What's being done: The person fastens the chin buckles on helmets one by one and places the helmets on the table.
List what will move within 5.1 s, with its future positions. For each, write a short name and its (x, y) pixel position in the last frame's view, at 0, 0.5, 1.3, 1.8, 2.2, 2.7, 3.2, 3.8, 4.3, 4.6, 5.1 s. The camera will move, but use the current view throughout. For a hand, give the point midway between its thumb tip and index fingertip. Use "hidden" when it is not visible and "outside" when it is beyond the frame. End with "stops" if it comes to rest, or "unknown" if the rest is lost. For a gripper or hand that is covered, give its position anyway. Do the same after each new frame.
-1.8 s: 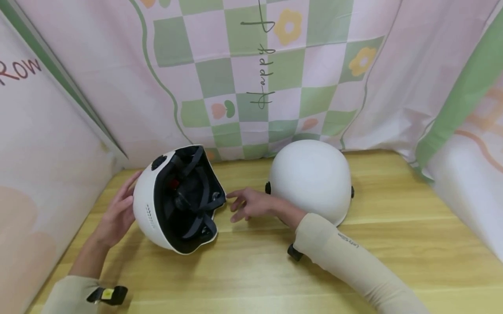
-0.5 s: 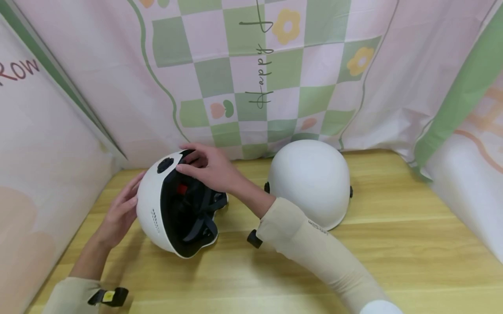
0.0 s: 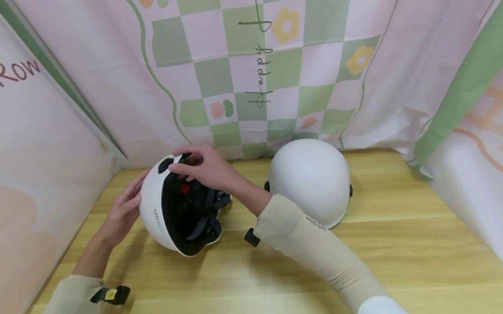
white helmet with black lining: (182, 203) (186, 202) (188, 195) (187, 190) (185, 191) (189, 190) (197, 196) (197, 197) (200, 198) (201, 199) (205, 199)
left hand: (156, 182) (160, 183) (164, 184) (163, 184) (161, 186) (164, 185) (168, 187) (168, 187) (171, 186) (173, 190) (178, 197)
right hand: (182, 161) (193, 158) (223, 151) (232, 155) (231, 154) (237, 156) (247, 166) (239, 171) (240, 175) (240, 178) (243, 180)

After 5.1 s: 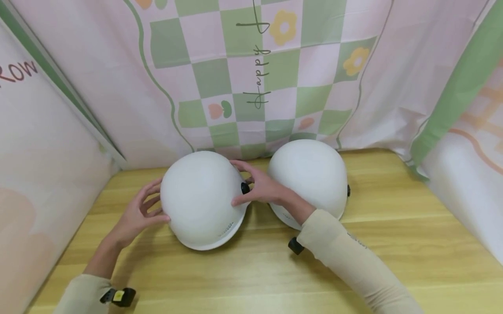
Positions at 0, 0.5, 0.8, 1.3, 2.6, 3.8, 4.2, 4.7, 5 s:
left hand: (176, 197) (177, 193) (179, 192) (180, 192) (182, 187) (228, 172) (251, 175) (268, 179) (272, 179)
right hand: (241, 180) (241, 180) (242, 181) (242, 183) (239, 178) (265, 166) (288, 162) (323, 156) (338, 152)

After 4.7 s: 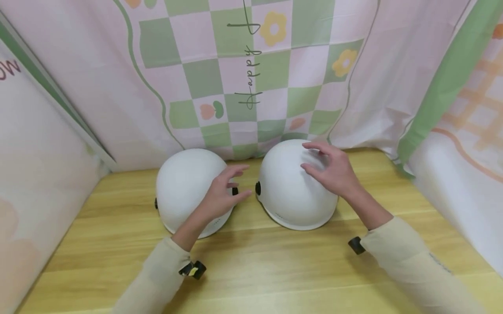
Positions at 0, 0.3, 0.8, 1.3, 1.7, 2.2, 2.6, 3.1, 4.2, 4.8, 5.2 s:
white helmet with black lining: (299, 184) (299, 184) (299, 184) (299, 184) (299, 184) (299, 185) (297, 183) (298, 180) (300, 174) (301, 173) (303, 169)
left hand: (261, 179) (264, 179) (270, 179) (278, 178) (278, 179) (278, 178) (277, 176) (280, 171) (280, 166) (282, 164) (281, 155)
right hand: (314, 155) (328, 151) (337, 158) (341, 167) (341, 172) (341, 173) (341, 173) (343, 173) (345, 173) (348, 166) (350, 171)

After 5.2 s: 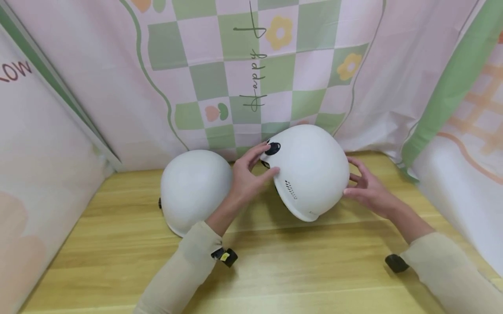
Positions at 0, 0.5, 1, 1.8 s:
left hand: (285, 157) (285, 153) (283, 147) unknown

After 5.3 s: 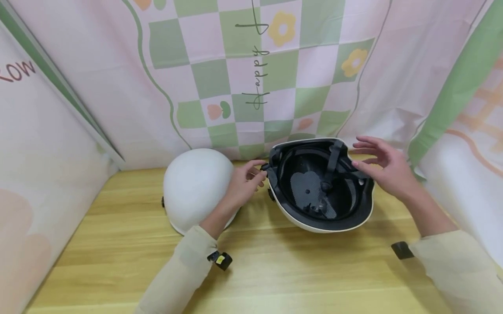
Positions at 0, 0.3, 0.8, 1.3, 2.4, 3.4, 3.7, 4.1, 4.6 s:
left hand: (276, 167) (279, 166) (278, 166) (281, 167) (276, 165) (269, 157) (270, 152) (274, 158) (285, 163)
right hand: (364, 151) (352, 161) (328, 194) (327, 205) (322, 214) (326, 218) (326, 217) (325, 209) (325, 201)

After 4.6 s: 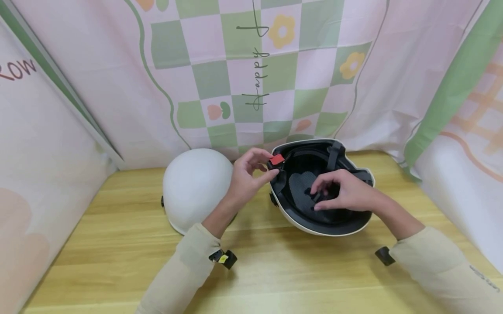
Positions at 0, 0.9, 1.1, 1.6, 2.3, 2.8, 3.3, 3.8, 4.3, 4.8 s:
left hand: (284, 163) (296, 175) (298, 175) (300, 177) (305, 182) (303, 181) (302, 180) (302, 181) (302, 181) (294, 174)
right hand: (324, 201) (330, 181) (329, 180) (325, 179) (321, 183) (320, 181) (321, 180) (319, 180) (313, 182) (321, 176)

